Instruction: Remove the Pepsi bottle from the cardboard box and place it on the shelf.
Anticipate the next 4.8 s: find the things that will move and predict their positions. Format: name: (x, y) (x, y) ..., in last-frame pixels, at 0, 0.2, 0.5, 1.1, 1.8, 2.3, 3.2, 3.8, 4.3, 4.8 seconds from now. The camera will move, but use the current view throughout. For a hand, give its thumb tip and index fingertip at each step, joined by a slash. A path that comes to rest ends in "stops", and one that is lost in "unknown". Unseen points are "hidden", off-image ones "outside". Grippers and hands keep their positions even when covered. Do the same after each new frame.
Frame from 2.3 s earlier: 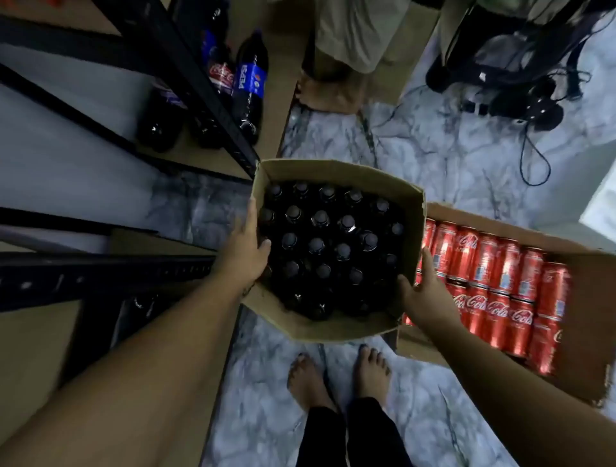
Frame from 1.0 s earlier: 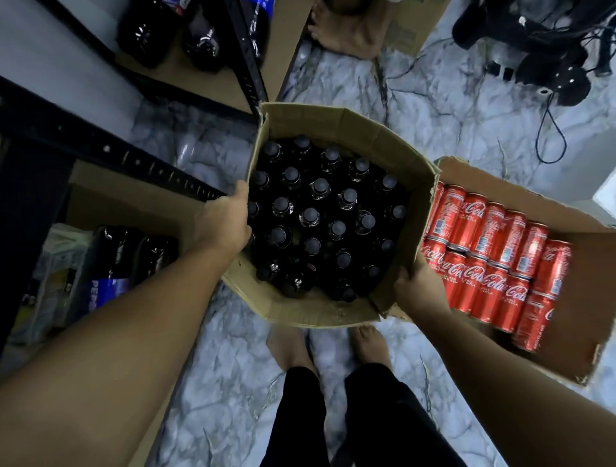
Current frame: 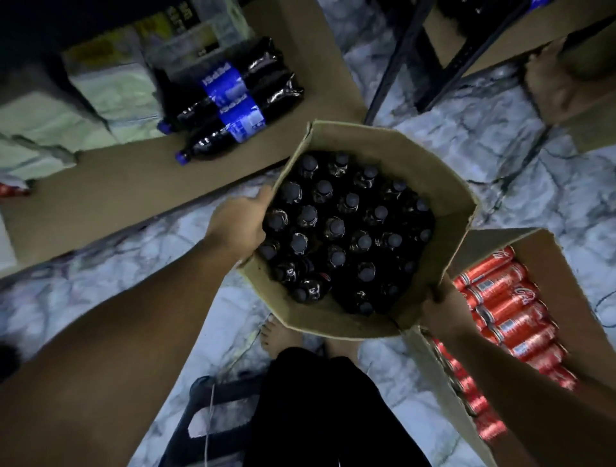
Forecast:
cardboard box of Pepsi bottles: (352, 231) (329, 241) (275, 253) (178, 279) stops
small black-capped Pepsi bottle: (308, 291) (308, 291) (308, 291) (308, 291) (244, 322) (248, 322) (124, 341) hidden hidden hidden
small black-capped Pepsi bottle: (364, 306) (364, 306) (364, 306) (364, 306) (281, 284) (285, 284) (186, 294) hidden hidden hidden
left hand: (251, 221)/(264, 191) (219, 248)/(218, 229) (153, 294)/(147, 279) (67, 353)/(53, 353) (179, 343)/(172, 331) (202, 353)/(197, 341) outside unknown
right hand: (429, 301)/(417, 280) (411, 291)/(399, 268) (361, 271)/(343, 248) (254, 253)/(241, 226) (215, 315)/(213, 291) (237, 313)/(234, 301) outside unknown

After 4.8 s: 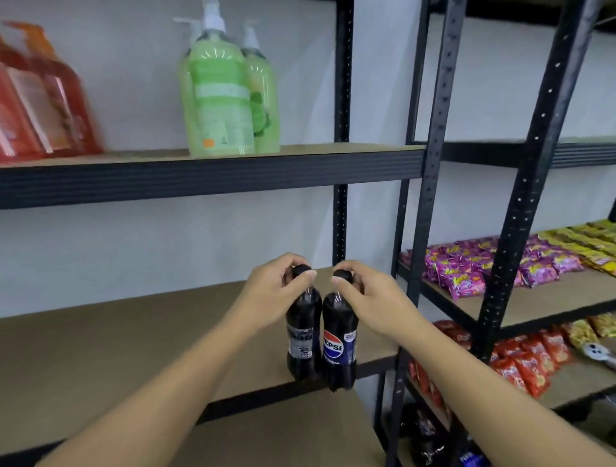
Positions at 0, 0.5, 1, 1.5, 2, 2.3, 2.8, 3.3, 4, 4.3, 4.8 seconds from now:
small black-capped Pepsi bottle: (303, 327) (304, 274) (303, 273) (304, 268) (304, 260) stops
small black-capped Pepsi bottle: (339, 332) (329, 276) (329, 274) (328, 264) (328, 258) (327, 255) stops
left hand: (312, 273)/(311, 273) (311, 232)/(309, 235) (308, 274)/(306, 264) (309, 291)/(303, 276) (308, 277)/(298, 265) (308, 279)/(299, 273) (303, 323)/(292, 303) (280, 417)/(270, 384) outside outside outside
right hand: (336, 278)/(334, 273) (325, 233)/(328, 233) (323, 270)/(329, 252) (328, 281)/(326, 262) (326, 272)/(330, 262) (323, 278)/(321, 265) (318, 319)/(324, 303) (305, 400)/(301, 370) outside outside outside

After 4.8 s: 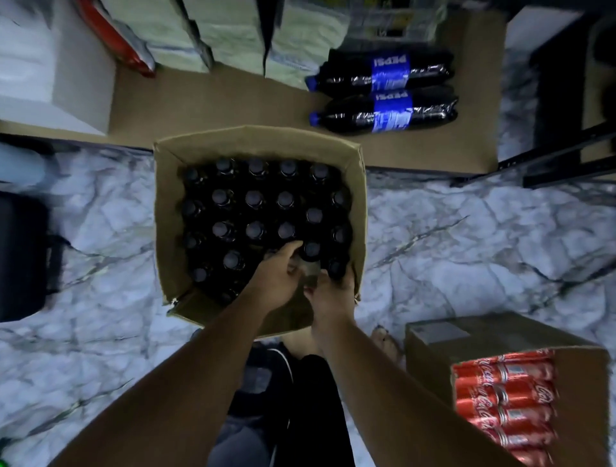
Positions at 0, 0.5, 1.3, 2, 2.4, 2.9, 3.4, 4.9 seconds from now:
small black-capped Pepsi bottle: (311, 250) (310, 250) (411, 354) hidden hidden hidden hidden hidden
small black-capped Pepsi bottle: (335, 267) (336, 267) (551, 310) hidden hidden hidden hidden hidden
left hand: (300, 268)/(300, 242) (299, 266)/(316, 243) (422, 364)/(443, 304) unknown
right hand: (320, 277)/(346, 260) (328, 269)/(332, 254) (592, 382)/(559, 271) unknown

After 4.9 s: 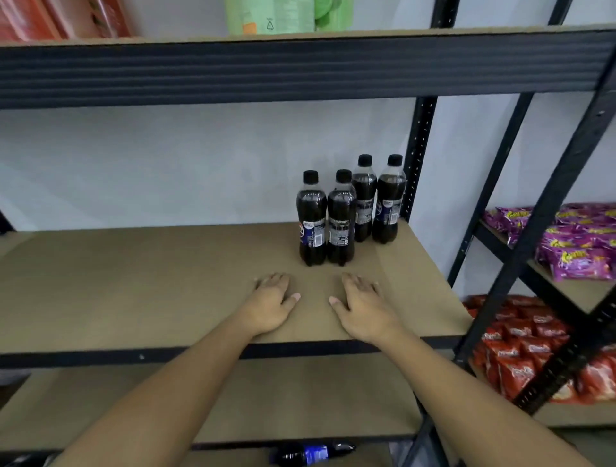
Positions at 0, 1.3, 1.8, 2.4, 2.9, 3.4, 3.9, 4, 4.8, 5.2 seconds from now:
small black-capped Pepsi bottle: hidden outside outside outside outside outside (255, 430) (275, 387) (372, 258) (364, 254)
small black-capped Pepsi bottle: hidden outside outside outside outside outside (320, 425) (337, 381) (403, 255) (395, 251)
left hand: (296, 293)/(285, 273) outside outside outside outside outside (273, 355)/(276, 355) (294, 310)/(296, 309) (385, 197)/(383, 198) (381, 257)/(374, 245)
right hand: (333, 295)/(346, 274) outside outside outside outside outside (326, 377)/(333, 354) (343, 328)/(351, 303) (410, 201)/(415, 196) (397, 262)/(397, 240)

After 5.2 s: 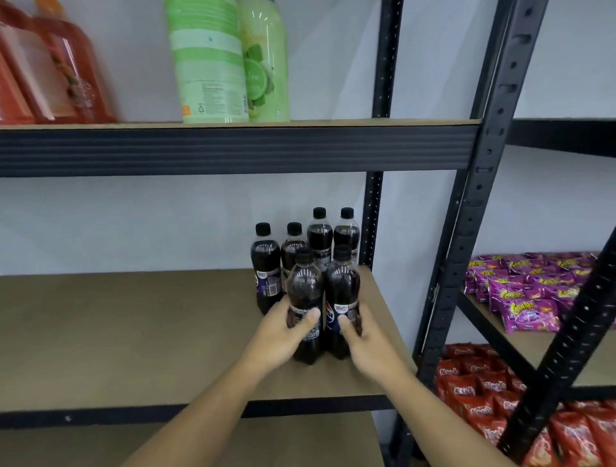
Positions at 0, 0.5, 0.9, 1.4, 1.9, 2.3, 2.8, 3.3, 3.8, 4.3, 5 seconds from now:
small black-capped Pepsi bottle: hidden hidden hidden hidden outside outside outside outside outside outside (161, 318)
small black-capped Pepsi bottle: hidden hidden hidden hidden outside outside outside outside outside outside (199, 317)
left hand: (319, 310)/(316, 297) (315, 348)/(303, 321) (272, 377)/(263, 340) outside/(162, 463) outside outside outside outside outside (13, 431)/(14, 437) (175, 255)/(178, 260)
right hand: (339, 315)/(341, 292) (332, 337)/(338, 313) (316, 380)/(339, 353) outside/(214, 457) outside outside outside outside outside (65, 426)/(83, 417) (196, 260)/(212, 255)

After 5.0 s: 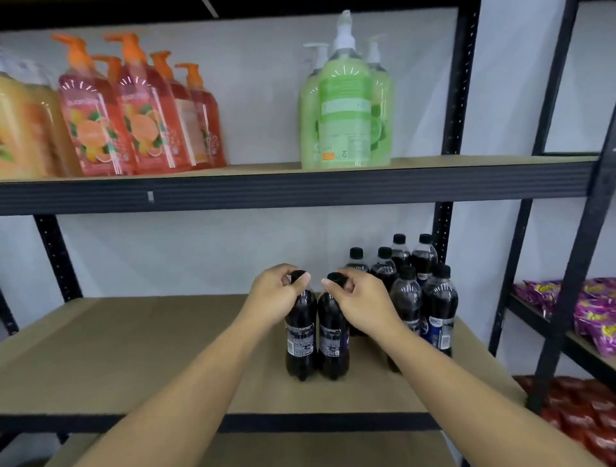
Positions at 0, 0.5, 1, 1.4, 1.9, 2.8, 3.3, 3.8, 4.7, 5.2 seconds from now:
small black-capped Pepsi bottle: (300, 327) (304, 305) (297, 303) (290, 289) (296, 280) (296, 280) (296, 280) (296, 280) hidden hidden
small black-capped Pepsi bottle: (333, 327) (330, 309) (325, 305) (316, 289) (320, 279) (319, 279) (319, 279) (319, 279) hidden hidden
left hand: (307, 273)/(307, 278) (308, 266)/(306, 267) (305, 334)/(296, 309) (297, 317)/(284, 307) (297, 306)/(291, 289) (285, 375)/(280, 351) outside outside outside outside
right hand: (325, 278)/(332, 274) (324, 279)/(327, 270) (324, 331)/(329, 306) (314, 313)/(327, 298) (317, 305)/(329, 290) (300, 385)/(312, 354) outside/(292, 449) outside outside outside

